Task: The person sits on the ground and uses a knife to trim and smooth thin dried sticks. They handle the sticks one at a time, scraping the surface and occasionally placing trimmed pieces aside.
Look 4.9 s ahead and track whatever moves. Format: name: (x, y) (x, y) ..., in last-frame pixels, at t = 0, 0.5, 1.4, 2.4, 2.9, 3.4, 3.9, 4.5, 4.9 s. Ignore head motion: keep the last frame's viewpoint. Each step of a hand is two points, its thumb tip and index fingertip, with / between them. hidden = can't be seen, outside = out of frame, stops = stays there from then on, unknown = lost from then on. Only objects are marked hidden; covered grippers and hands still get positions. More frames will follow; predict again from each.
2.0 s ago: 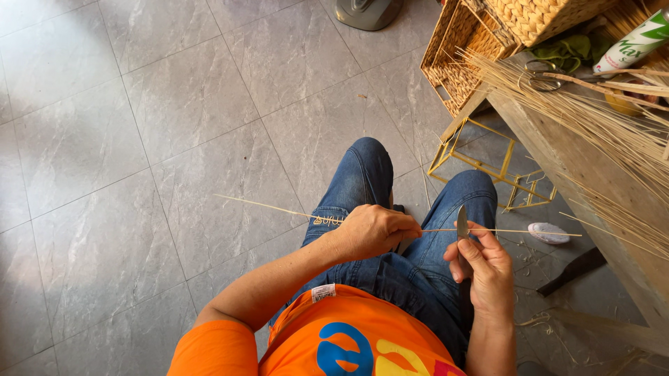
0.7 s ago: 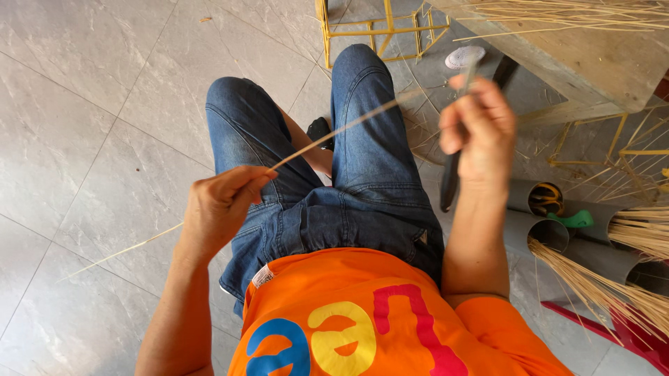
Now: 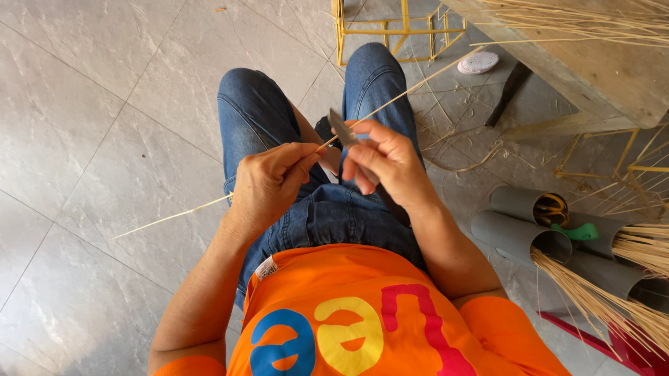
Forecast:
black-handled knife: (366, 167) (444, 143) (393, 157) (482, 128) (383, 162) (406, 153) (444, 141) (498, 136) (458, 148)
thin dried stick: (303, 160) (290, 170) (334, 139) (321, 138) (349, 128) (342, 143) (334, 157) (330, 170) (319, 137)
left hand: (317, 156)/(319, 146) (308, 166)/(312, 159) (308, 157)/(308, 149) (299, 157)/(302, 154) (309, 157)/(314, 157) (308, 165)/(313, 169) (299, 175)/(304, 178) (292, 183)/(297, 185) (281, 164)/(288, 166)
right hand: (353, 148)/(342, 130) (445, 114)/(437, 96) (381, 134)/(372, 105) (484, 96)/(482, 66) (369, 138)/(361, 114) (396, 130)/(389, 109) (444, 116)/(435, 97) (519, 105)/(516, 87) (462, 120)/(458, 81)

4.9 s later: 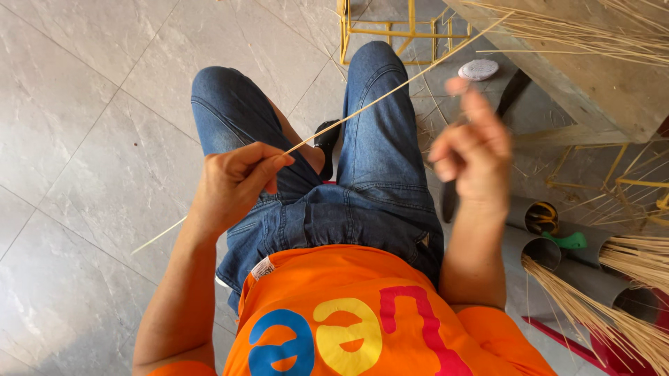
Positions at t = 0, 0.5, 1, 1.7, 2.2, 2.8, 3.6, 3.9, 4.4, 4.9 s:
black-handled knife: (456, 151) (402, 144) (433, 133) (404, 131) (363, 88) (324, 124) (320, 143) (321, 145) (366, 109) (324, 150)
thin dried stick: (319, 134) (308, 152) (285, 162) (276, 104) (317, 64) (330, 16) (368, 61) (369, 54) (355, 77) (370, 68)
left hand: (279, 158)/(286, 161) (270, 173)/(278, 178) (253, 179)/(260, 183) (250, 128)/(265, 126) (251, 120)/(258, 121) (253, 91)/(264, 93) (283, 122)/(289, 121) (285, 128)/(297, 131) (279, 145)/(291, 148) (281, 140)/(291, 143)
right hand: (461, 124)/(459, 86) (396, 121)/(386, 97) (435, 104)/(425, 82) (398, 104)/(386, 86) (349, 60)/(338, 45) (308, 107)/(296, 67) (305, 129)/(294, 107) (308, 131)/(299, 113) (354, 82)/(341, 74) (312, 136)/(302, 118)

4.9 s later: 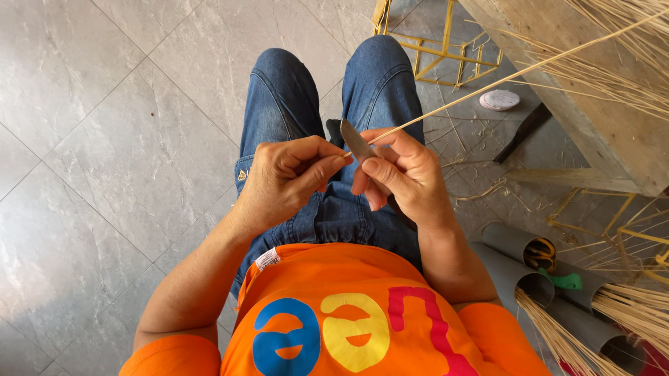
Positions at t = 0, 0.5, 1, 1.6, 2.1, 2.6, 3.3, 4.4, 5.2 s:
black-handled knife: (376, 175) (404, 167) (411, 166) (440, 155) (475, 148) (552, 143) (465, 146) (469, 143) (545, 152)
thin dried stick: (439, 109) (444, 115) (446, 116) (449, 116) (451, 125) (422, 129) (404, 103) (442, 113) (376, 88)
left hand: (339, 160)/(346, 163) (331, 162)/(337, 165) (327, 170)/(333, 171) (308, 171)/(315, 174) (306, 175)/(313, 176) (278, 166)/(285, 167) (286, 157)/(292, 160) (286, 167)/(291, 172) (273, 148)/(282, 151)
right hand: (368, 160)/(360, 141) (400, 152)/(394, 124) (408, 146)/(399, 128) (439, 128)/(430, 113) (486, 123)/(479, 106) (577, 111)/(570, 102) (471, 120)/(509, 71) (479, 116)/(479, 92) (576, 125)/(585, 97)

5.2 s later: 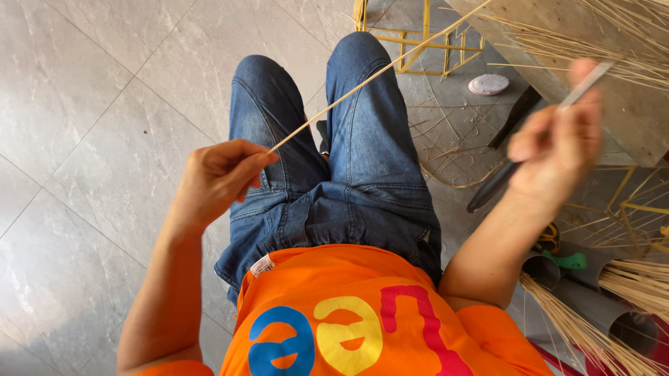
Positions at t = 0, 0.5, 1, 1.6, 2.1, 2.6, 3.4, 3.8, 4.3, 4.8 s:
black-handled knife: (539, 134) (413, 143) (359, 161) (406, 145) (412, 145) (388, 167) (397, 163) (379, 163) (401, 145) (382, 180)
thin dried stick: (361, 86) (426, 88) (402, 86) (410, 99) (408, 105) (396, 106) (399, 87) (376, 106) (383, 108) (381, 102)
left hand: (263, 157)/(274, 158) (302, 147)/(311, 147) (317, 146)/(324, 145) (313, 159)/(320, 161) (322, 170)/(328, 169) (358, 153)/(363, 149) (367, 149)/(367, 149) (352, 152)/(354, 138) (354, 152)/(363, 135) (350, 150)/(356, 132)
right hand: (568, 104)/(575, 74) (407, 118)/(400, 89) (348, 148)/(337, 125) (397, 124)/(389, 103) (405, 122)/(398, 102) (380, 150)/(370, 130) (386, 140)/(383, 118) (368, 144)/(392, 112) (392, 134)/(404, 106) (367, 166)/(370, 114)

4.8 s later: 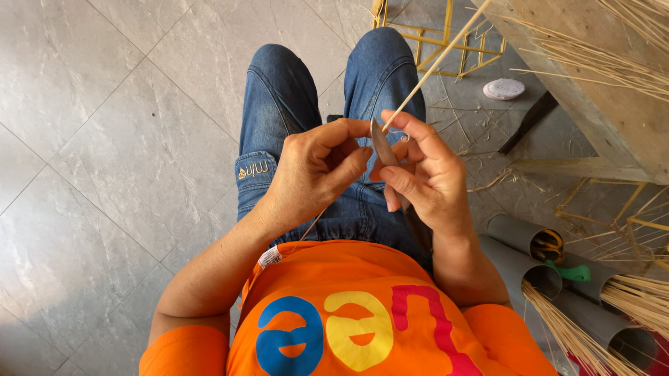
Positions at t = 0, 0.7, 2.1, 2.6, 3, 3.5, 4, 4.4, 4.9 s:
black-handled knife: (397, 183) (398, 178) (471, 138) (397, 178) (438, 152) (400, 171) (495, 142) (514, 148) (411, 157)
thin dried stick: (402, 106) (407, 107) (428, 142) (403, 119) (410, 138) (404, 121) (416, 136) (358, 127) (396, 119)
left hand: (368, 152)/(375, 133) (374, 148)/(375, 138) (383, 171)/(397, 164) (368, 152)/(374, 144) (373, 166)/(383, 162) (359, 157)/(370, 153) (325, 182)/(335, 182) (304, 166)/(314, 165) (333, 162)/(340, 158)
right hand: (384, 169)/(390, 117) (385, 161)/(388, 121) (475, 96)/(467, 84) (385, 158)/(382, 128) (436, 115)/(425, 113) (390, 152)/(381, 129) (512, 109)/(504, 93) (542, 108)/(541, 75) (395, 134)/(384, 119)

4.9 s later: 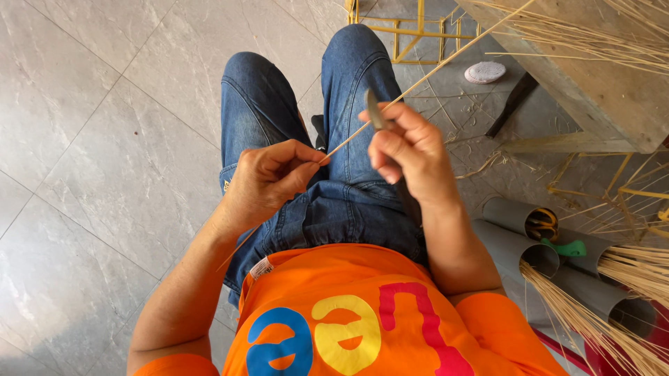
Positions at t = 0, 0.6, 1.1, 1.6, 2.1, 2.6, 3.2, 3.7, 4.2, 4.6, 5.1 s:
black-handled knife: (393, 155) (504, 119) (382, 157) (514, 138) (549, 115) hidden hidden hidden outside (411, 86) (390, 123)
thin dried stick: (374, 118) (385, 132) (381, 108) (541, 100) (584, 87) hidden hidden hidden hidden hidden hidden
thin dried stick: hidden hidden hidden hidden hidden hidden hidden hidden hidden (348, 79) (329, 60)
left hand: (316, 167)/(323, 162) (272, 195)/(281, 195) (325, 153)/(328, 153) (328, 156)/(332, 149) (342, 156)/(348, 155) (342, 148)/(349, 150) (344, 143)/(351, 146) (346, 139)/(352, 141) (349, 132)/(355, 131) (329, 103)/(333, 77) (271, 130)/(277, 125)
right hand: (375, 133)/(362, 119) (525, 72)/(522, 52) (357, 139)/(352, 125) (533, 96)/(528, 99) (552, 74)/(549, 79) (541, 14)/(552, 10) (548, 0)/outside unknown

